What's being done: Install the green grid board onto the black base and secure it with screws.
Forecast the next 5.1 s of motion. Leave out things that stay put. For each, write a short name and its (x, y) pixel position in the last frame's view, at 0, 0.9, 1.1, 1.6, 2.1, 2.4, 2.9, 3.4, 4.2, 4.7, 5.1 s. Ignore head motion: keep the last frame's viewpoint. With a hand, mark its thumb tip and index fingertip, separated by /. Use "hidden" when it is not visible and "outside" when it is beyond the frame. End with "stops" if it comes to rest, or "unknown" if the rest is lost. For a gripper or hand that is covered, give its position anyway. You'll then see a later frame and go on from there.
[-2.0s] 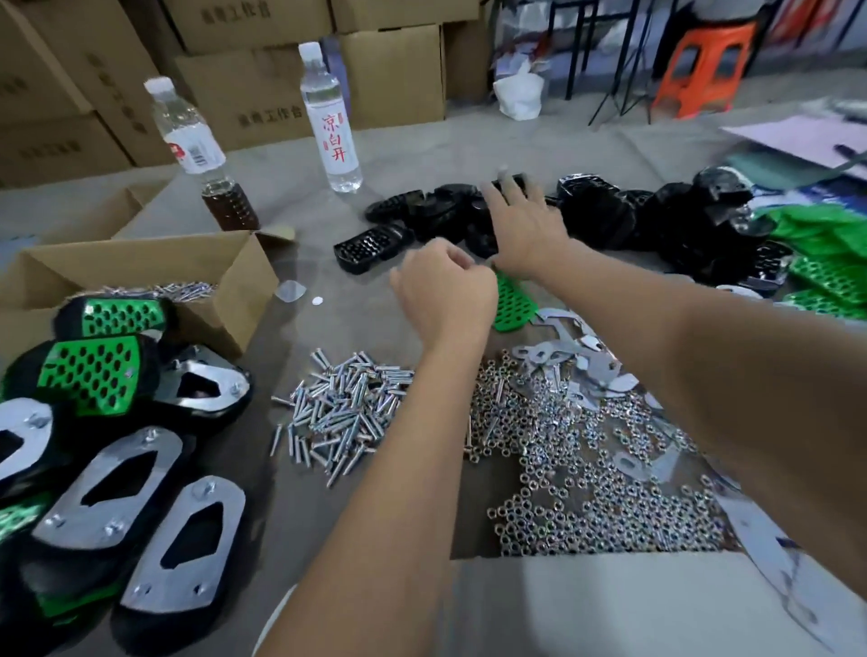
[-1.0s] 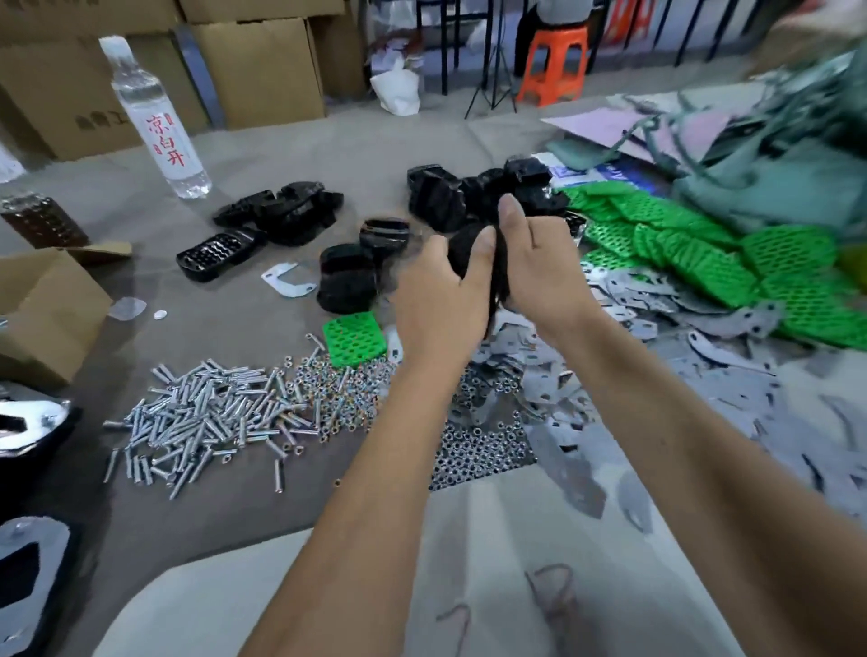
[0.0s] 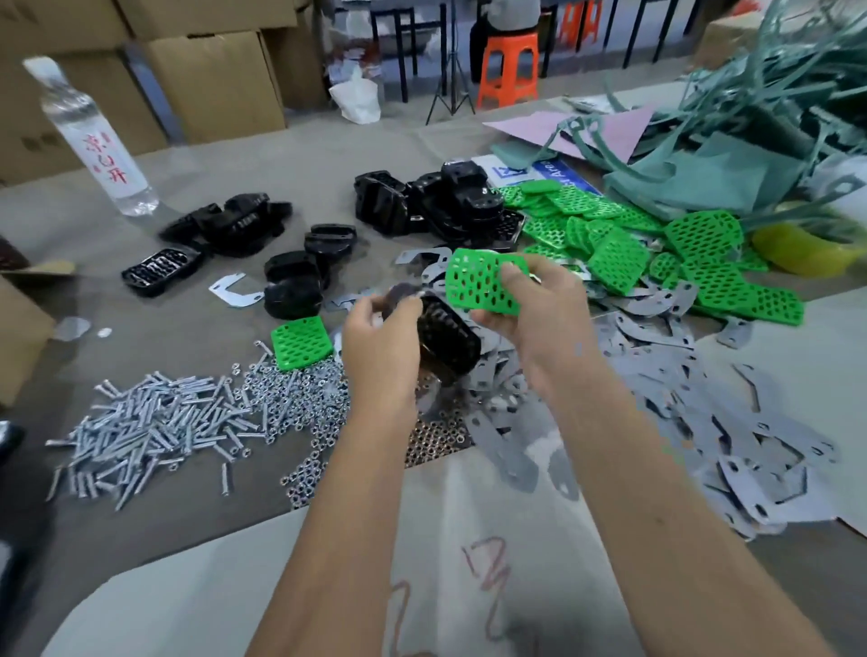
black plastic base: (439, 333) (299, 388) (297, 386) (306, 387) (300, 389) (303, 384) (310, 384) (319, 374) (309, 387) (290, 395) (273, 392)
green grid board: (485, 282) (334, 364) (329, 363) (323, 375) (321, 382) (325, 377) (329, 378) (340, 369) (327, 383) (307, 390) (287, 387)
left hand: (419, 299)/(414, 306) (283, 389)/(281, 392) (280, 390)/(268, 384) (269, 388)/(282, 357) (304, 387)/(276, 359) (309, 388)/(283, 357) (299, 386)/(305, 363) (310, 381)/(314, 362) (297, 371)/(304, 361) (262, 355)/(287, 366) (241, 354)/(269, 363)
right hand: (503, 269)/(492, 268) (332, 370)/(342, 333) (336, 364)/(335, 342) (324, 375)/(336, 335) (318, 381)/(354, 341) (326, 382)/(338, 348) (336, 379)/(329, 355) (348, 365)/(339, 350) (344, 363)/(322, 360) (331, 376)/(308, 360) (316, 371)/(297, 353)

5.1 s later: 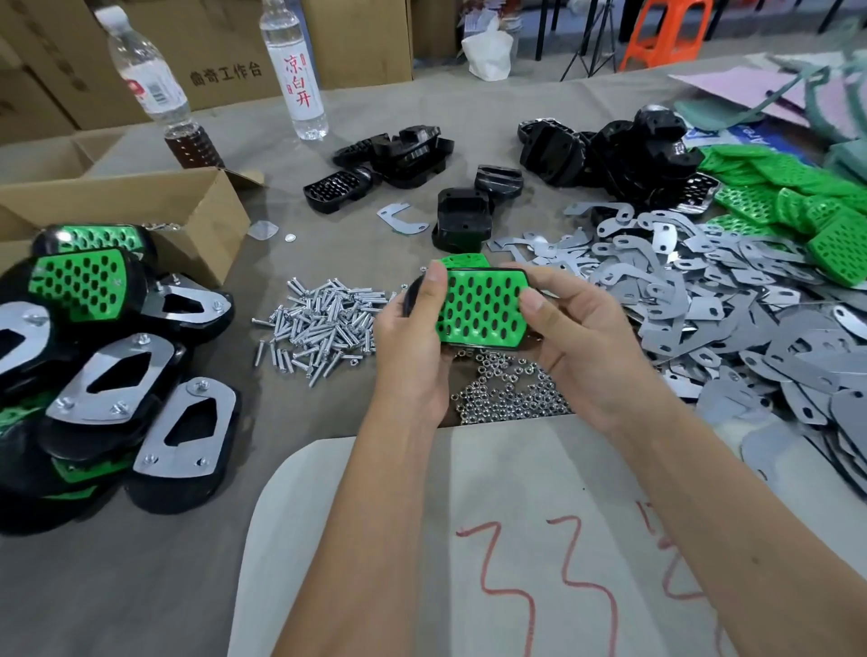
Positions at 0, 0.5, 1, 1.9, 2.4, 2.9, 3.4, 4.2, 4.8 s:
black plastic base: (470, 309) (325, 280) (377, 265) (509, 297) (515, 306) (495, 313) (493, 314) (492, 317) (482, 305)
green grid board: (482, 307) (317, 281) (384, 259) (523, 295) (529, 302) (515, 319) (512, 313) (509, 313) (492, 298)
small bunch of silver screws: hidden hidden (481, 284) (536, 291) (533, 301) (507, 297) (516, 310) (530, 332) (530, 344)
left hand: (445, 267)/(460, 283) (275, 263)/(294, 263) (376, 276)/(367, 266) (513, 316)/(497, 284) (526, 320)/(512, 293) (487, 295)/(502, 290) (504, 277)/(488, 311) (490, 283)/(472, 328) (456, 289)/(458, 302)
right hand: (525, 294)/(500, 275) (375, 353)/(374, 323) (483, 298)/(482, 309) (546, 281)/(550, 280) (542, 282)/(553, 289) (524, 293)/(525, 303) (511, 310)/(497, 289) (503, 329)/(516, 335) (498, 332)/(496, 331)

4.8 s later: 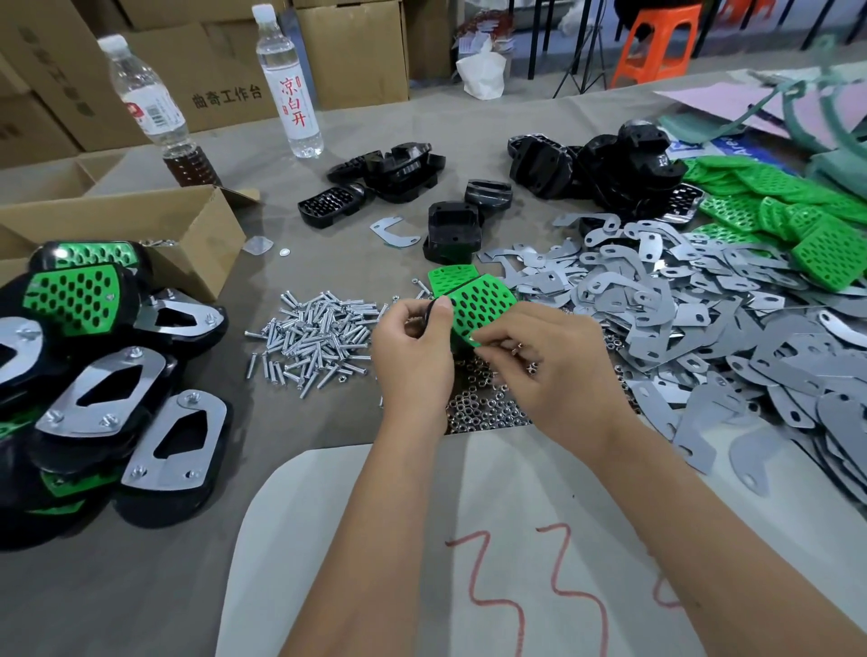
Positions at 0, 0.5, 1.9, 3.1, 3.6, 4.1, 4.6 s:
black plastic base: (471, 314) (479, 305) (336, 286) (461, 324) (462, 331) (468, 333) (470, 332)
green grid board: (481, 307) (489, 295) (338, 277) (468, 321) (470, 329) stops
left hand: (445, 299)/(447, 312) (453, 294)/(450, 301) (336, 278)/(308, 302) (469, 310)/(459, 300) (475, 322)/(469, 319) stops
right hand: (486, 341)/(484, 339) (485, 333)/(500, 340) (392, 378)/(389, 355) (521, 296)/(517, 302) (502, 311)/(503, 315) (507, 317)/(494, 294) (511, 313)/(495, 298)

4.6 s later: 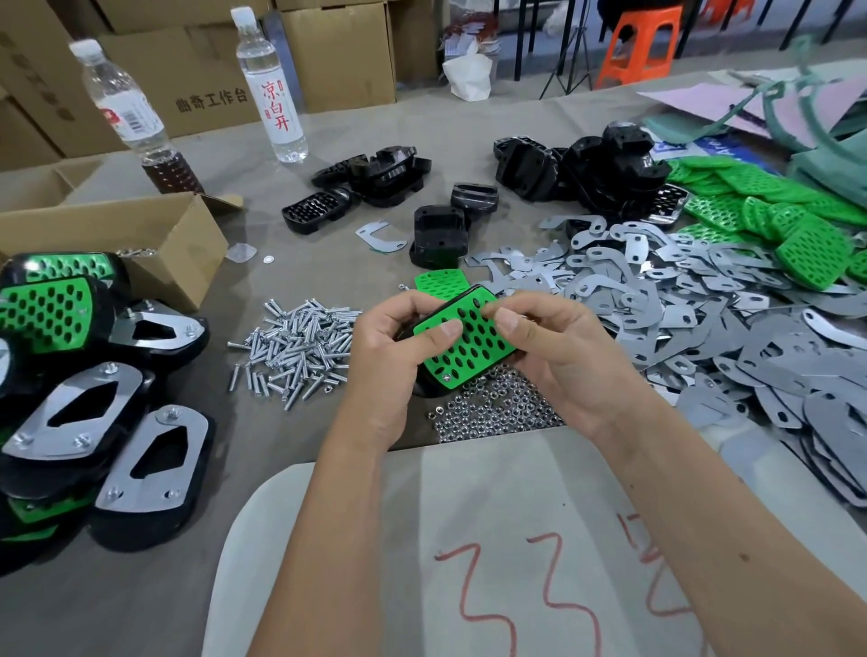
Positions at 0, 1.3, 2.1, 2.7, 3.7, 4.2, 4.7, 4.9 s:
black plastic base: (457, 340) (466, 318) (460, 323) (472, 338) (453, 327) (468, 333) (547, 327) (641, 342)
green grid board: (463, 337) (479, 316) (465, 319) (478, 333) hidden hidden hidden hidden
silver screw: (488, 313) hidden (491, 291) hidden (424, 304) (446, 309) (523, 301) (619, 309)
left hand: (464, 326)/(457, 320) (482, 319)/(469, 319) (463, 309)/(451, 311) (481, 320)/(466, 320) (455, 334)/(451, 300) (477, 332)/(460, 298) (554, 326)/(539, 298) (646, 338)/(632, 311)
right hand: (497, 320)/(481, 304) (514, 294)/(522, 333) (504, 288)/(495, 293) (503, 297)/(495, 300) (498, 303)/(495, 284) (498, 301)/(490, 302) (591, 317)/(600, 324) (740, 378)/(764, 361)

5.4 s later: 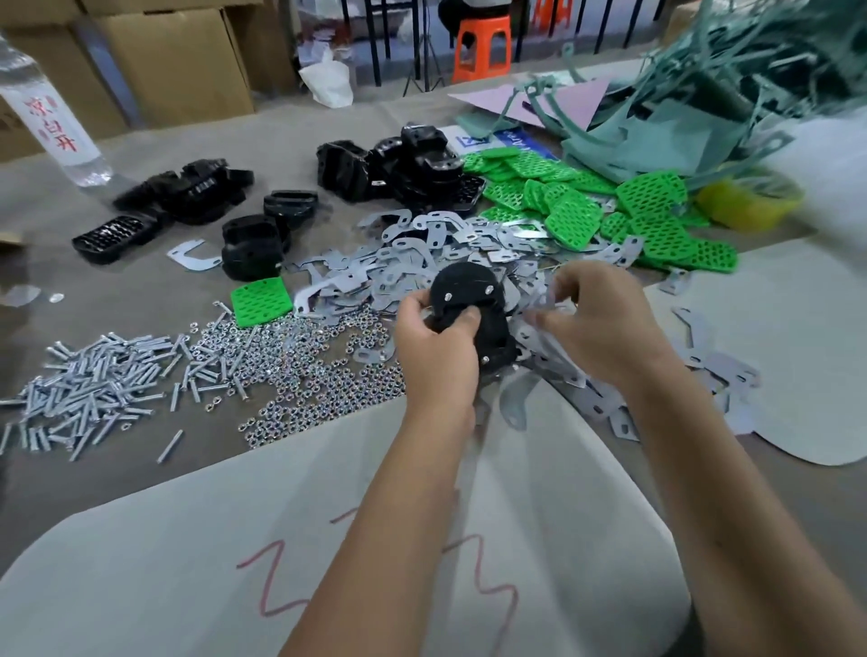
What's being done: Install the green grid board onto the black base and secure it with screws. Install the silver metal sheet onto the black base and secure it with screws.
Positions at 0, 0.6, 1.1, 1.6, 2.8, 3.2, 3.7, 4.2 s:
black plastic base: (471, 317) (290, 332) (245, 330) (245, 330) (264, 330) (258, 331) (261, 329) (270, 330)
silver screw: (448, 295) (273, 319) (215, 318) (226, 319) (240, 314) (235, 316) (244, 309) (251, 310)
curved silver metal sheet: hidden (322, 271) (265, 268) (257, 305) (282, 318) (275, 317) (280, 313) (292, 314)
left hand: (472, 313)/(453, 294) (296, 332)/(274, 321) (252, 322)/(224, 326) (254, 325)/(222, 335) (284, 366)/(244, 324) (281, 356)/(250, 319) (278, 346)/(254, 304) (288, 352)/(263, 302)
right hand: (529, 313)/(554, 317) (326, 267)/(318, 213) (320, 282)/(297, 291) (283, 335)/(282, 314) (293, 337)/(329, 329) (293, 333)/(321, 332) (292, 325)/(300, 335) (304, 320)/(310, 340)

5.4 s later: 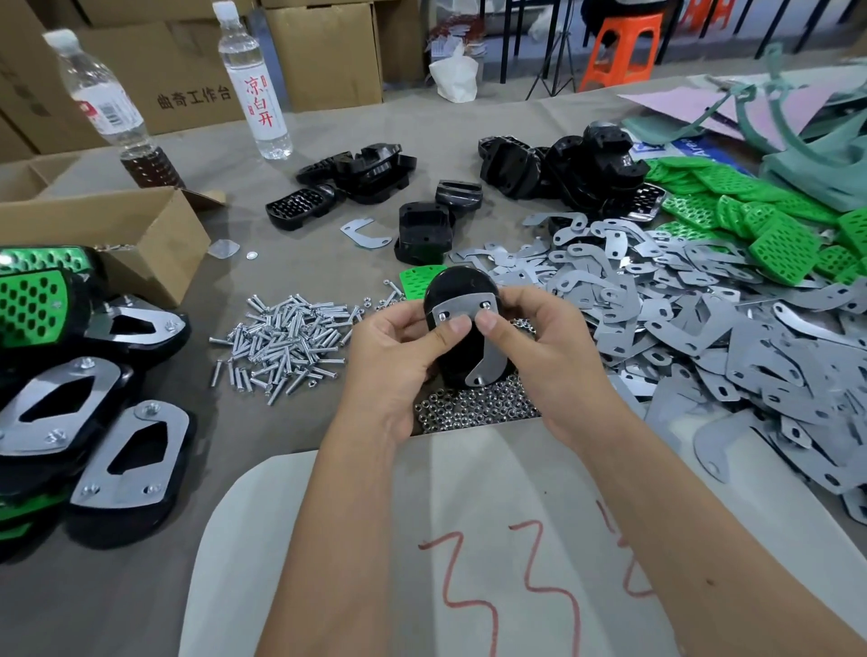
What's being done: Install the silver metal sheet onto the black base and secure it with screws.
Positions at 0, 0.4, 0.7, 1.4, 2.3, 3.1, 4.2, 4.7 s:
black plastic base: (467, 326) (483, 320) (522, 328) (478, 321) (460, 321) (458, 319) (457, 311) (442, 312)
silver screw: (443, 314) (459, 304) (504, 308) (454, 304) (440, 299) (440, 299) hidden hidden
curved silver metal sheet: (485, 325) (503, 317) (541, 320) (498, 309) (478, 308) (481, 308) (474, 291) (465, 292)
curved silver metal sheet: hidden hidden hidden (545, 280) (567, 298) hidden hidden hidden
curved silver metal sheet: hidden hidden hidden hidden hidden (561, 263) (457, 313) (453, 326)
left hand: (469, 327)/(461, 307) (486, 314)/(463, 309) (522, 317)/(494, 321) (474, 309)/(450, 318) (448, 303)/(434, 318) (453, 300)/(434, 318) (440, 316)/(431, 321) (447, 301)/(420, 317)
right hand: (480, 315)/(475, 305) (495, 306)/(490, 298) (568, 325)/(590, 337) (587, 261)/(585, 257) (565, 318)/(599, 307) (589, 276)/(601, 259) (504, 332)/(489, 338) (494, 343)/(483, 324)

